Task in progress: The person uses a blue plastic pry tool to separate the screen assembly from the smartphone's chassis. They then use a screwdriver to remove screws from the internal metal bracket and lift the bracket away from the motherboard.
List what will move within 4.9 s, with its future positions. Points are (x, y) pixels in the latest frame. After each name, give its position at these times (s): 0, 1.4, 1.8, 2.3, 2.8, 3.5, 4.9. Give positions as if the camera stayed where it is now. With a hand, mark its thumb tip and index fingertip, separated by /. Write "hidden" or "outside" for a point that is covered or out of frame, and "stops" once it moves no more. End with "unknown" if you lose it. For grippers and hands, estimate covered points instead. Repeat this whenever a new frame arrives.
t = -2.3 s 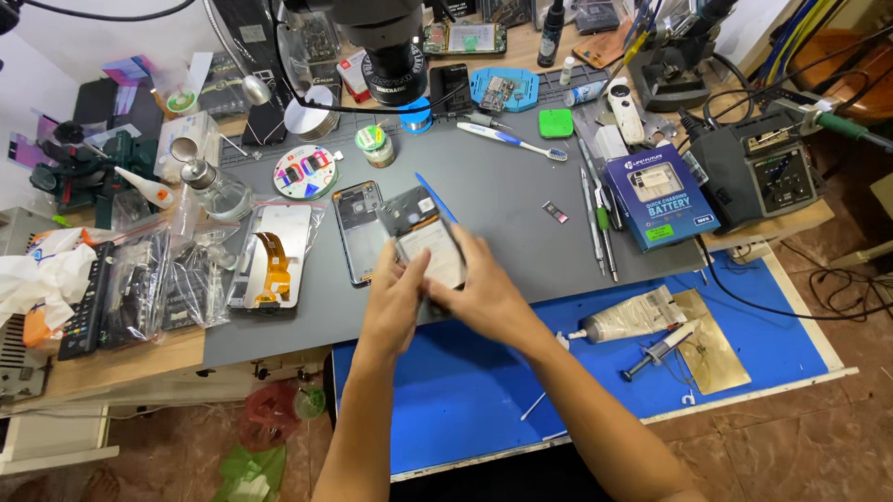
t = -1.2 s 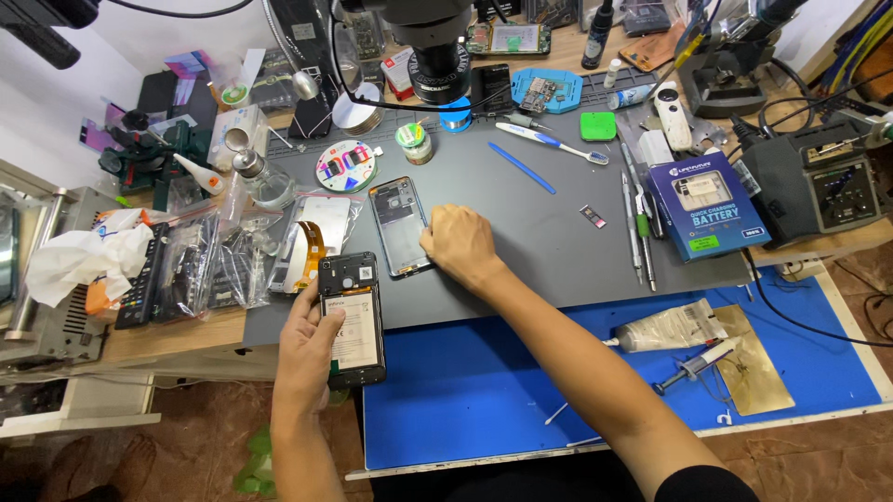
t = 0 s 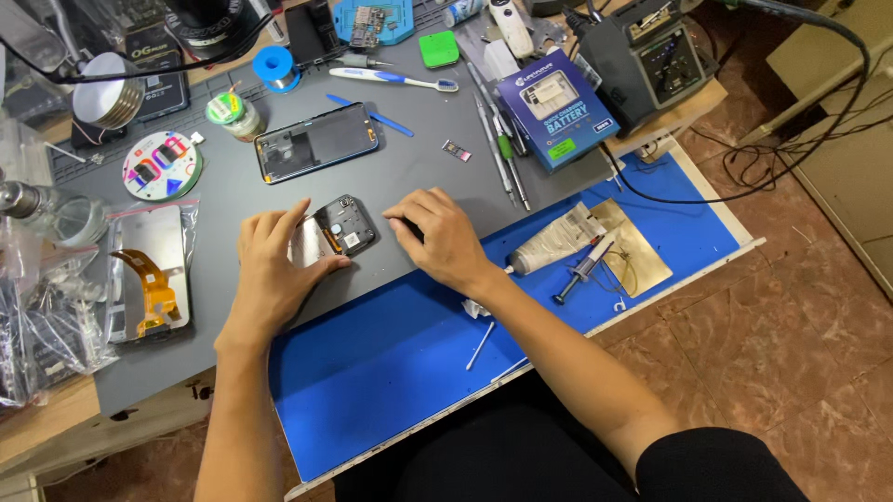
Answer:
opened smartphone chassis with battery: (329, 234) (312, 264) (309, 267) (306, 265) (316, 264) (311, 262) (309, 265)
blue battery box: (557, 109) (412, 362) stops
bunch of slim metal and green hand tools: (501, 144) (501, 144) (501, 144) (501, 144) (501, 144) (501, 144) (485, 130)
left hand: (348, 263)/(307, 202) (257, 258)/(247, 240) (257, 261)/(248, 244) (263, 257)/(254, 242) (273, 257)/(267, 243) (266, 257)/(262, 246) (264, 259)/(260, 246)
right hand: (392, 220)/(388, 216) (441, 368)/(432, 338) (493, 100)/(504, 82) (380, 185)/(378, 179) (405, 192)/(402, 189) (537, 170)/(567, 134) (487, 174)/(490, 161)

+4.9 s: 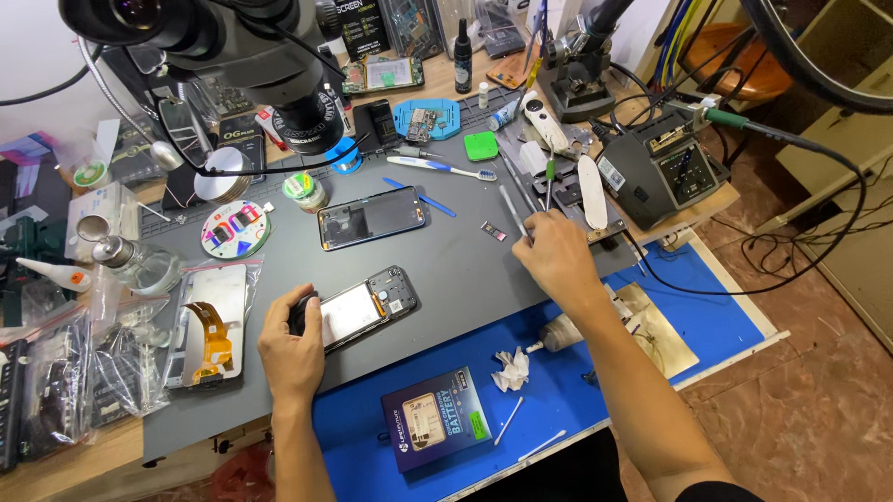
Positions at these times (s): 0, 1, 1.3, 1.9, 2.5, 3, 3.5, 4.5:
grey precision screwdriver: (410, 151) (410, 151) (409, 151) (443, 167) (436, 232) (401, 268) (432, 266) (416, 261)
blue and white toothbrush: (441, 167) (525, 164) (536, 173) stops
left hand: (314, 300)/(311, 288) (312, 299)/(313, 286) (310, 301)/(308, 288) (320, 308)/(316, 293) (355, 309)/(335, 285) (364, 315)/(339, 286) (384, 322)/(374, 317) (389, 314)/(384, 316)
right hand: (525, 239)/(528, 228) (535, 190)/(541, 175) (432, 159)/(431, 149) (450, 183)/(464, 176) (433, 240)/(425, 207) (395, 280)/(379, 240) (418, 256)/(402, 214) (412, 268)/(410, 231)

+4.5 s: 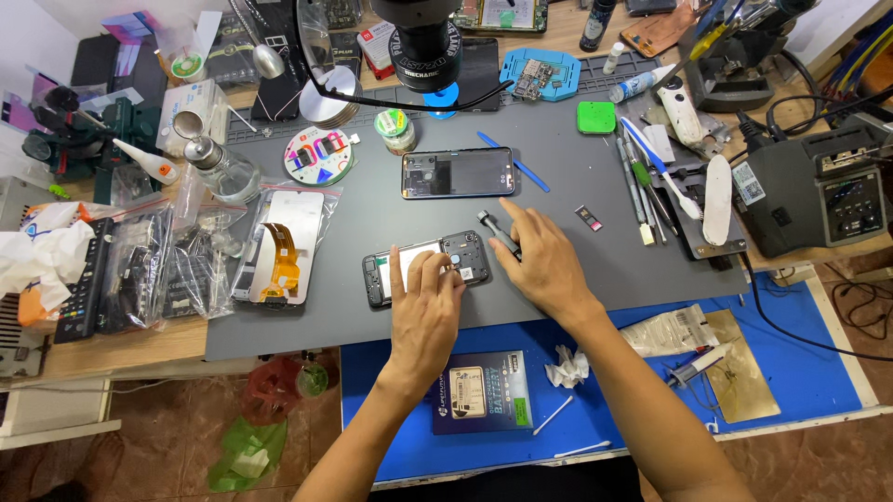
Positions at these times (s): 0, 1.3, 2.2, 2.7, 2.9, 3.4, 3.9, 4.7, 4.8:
grey precision screwdriver: (501, 236) (501, 234) (501, 233) hidden hidden hidden hidden (506, 205) (506, 205)
left hand: (461, 283)/(455, 285) (432, 240)/(438, 233) (438, 230)/(438, 228) (410, 235)/(419, 223) stops
right hand: (494, 241)/(502, 202) (494, 240)/(496, 221) (493, 240)/(496, 220) (441, 236)/(448, 235) (441, 229)/(453, 234) (453, 219)/(463, 228) (484, 204)/(490, 214) (505, 226)/(504, 229) (509, 219)/(505, 206)

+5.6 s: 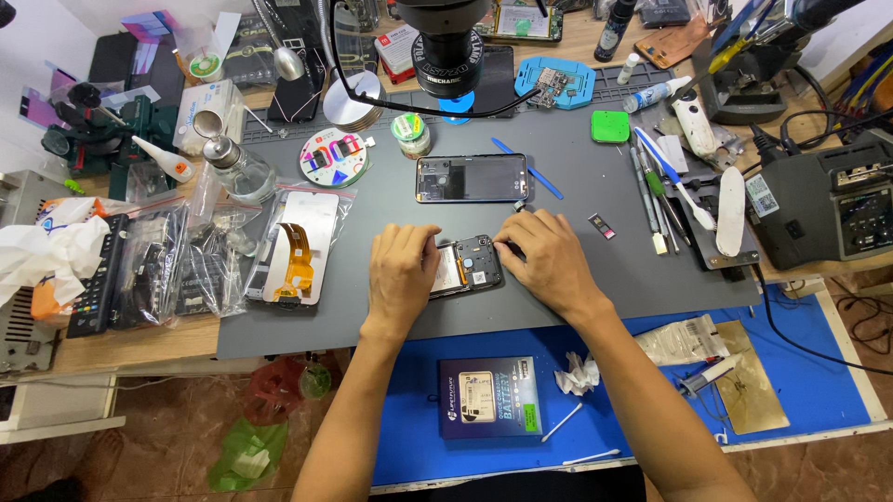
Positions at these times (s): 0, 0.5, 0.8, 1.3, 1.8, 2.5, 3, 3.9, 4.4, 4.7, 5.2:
small dark strip of tape: (500, 244) (498, 244) (497, 244) (511, 238) (526, 231) (513, 334) (515, 326) (518, 314) hidden hidden hidden
left hand: (428, 239)/(436, 233) (429, 239)/(437, 234) (432, 243)/(440, 236) (432, 249)/(440, 240) (431, 252)/(440, 244) (457, 268)/(462, 262) (469, 294)/(471, 290) (470, 292)/(472, 288) (427, 274)/(440, 263) stops
right hand: (498, 243)/(502, 244) (505, 248)/(504, 234) (501, 246)/(501, 244) (506, 254)/(512, 258) (529, 235)/(528, 232) (528, 344)/(519, 344) (532, 346)/(529, 346) (526, 319)/(519, 315) (483, 291)/(480, 289) (476, 290)/(484, 292) (484, 291)/(479, 284)

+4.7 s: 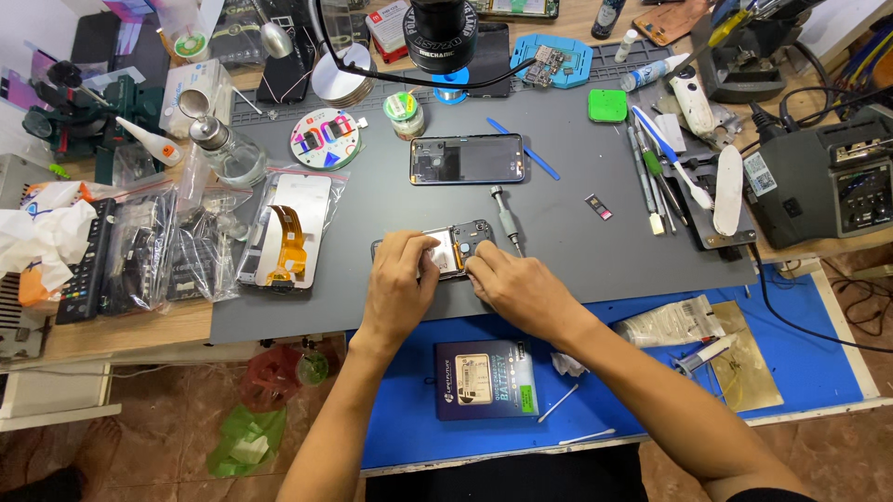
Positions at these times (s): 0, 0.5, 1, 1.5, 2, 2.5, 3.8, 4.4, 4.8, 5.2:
grey precision screwdriver: (507, 219) (507, 219) (507, 219) (507, 219) (507, 219) (507, 219) (507, 219) (512, 213) (548, 224) (548, 224)
small dark strip of tape: hidden hidden hidden hidden hidden (505, 274) (500, 257) (514, 237) (523, 224) (552, 271)
right hand: (473, 272)/(480, 274) (480, 273)/(476, 266) (472, 275)/(478, 273) (480, 278)/(486, 273) (479, 273)/(479, 273) (513, 276)/(516, 278) (504, 258)/(507, 255) (512, 246)/(517, 248) (538, 235)/(531, 233) (557, 275)/(552, 271)

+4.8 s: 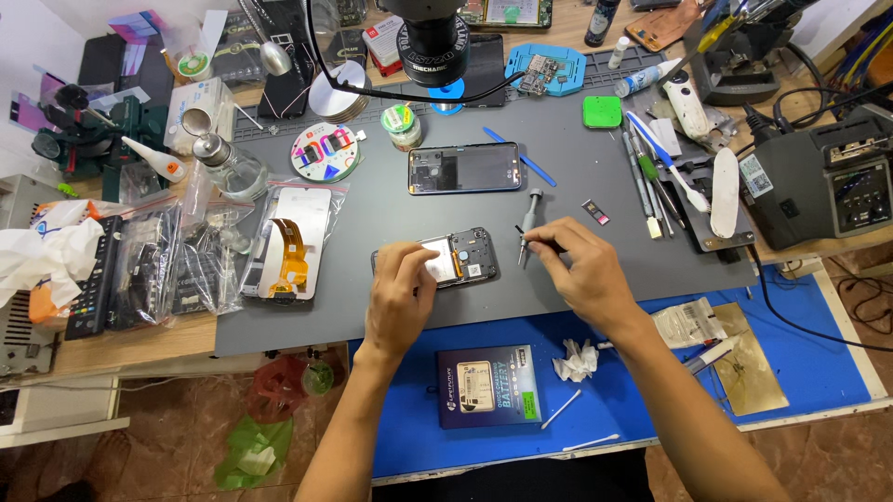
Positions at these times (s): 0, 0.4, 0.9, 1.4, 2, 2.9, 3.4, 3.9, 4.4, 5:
small dark strip of tape: (519, 231) (548, 278) (552, 287) (543, 306) (544, 313) hidden hidden hidden hidden hidden
left hand: (422, 264)/(437, 252) (423, 267)/(436, 251) (495, 294)/(510, 274) (542, 321)/(553, 296) (535, 323)/(538, 310) (559, 343)/(564, 329) (575, 373)/(578, 369) (541, 324)/(546, 313) (442, 290)/(430, 228) (451, 270)/(423, 222)
right hand: (534, 242)/(527, 240) (554, 281)/(549, 278) (555, 291)/(551, 285) (548, 312)/(536, 305) (560, 321)/(558, 298) (598, 297)/(593, 261) (588, 280)/(577, 263) (535, 266)/(530, 264) (512, 269)/(510, 257) (484, 208)/(475, 208)

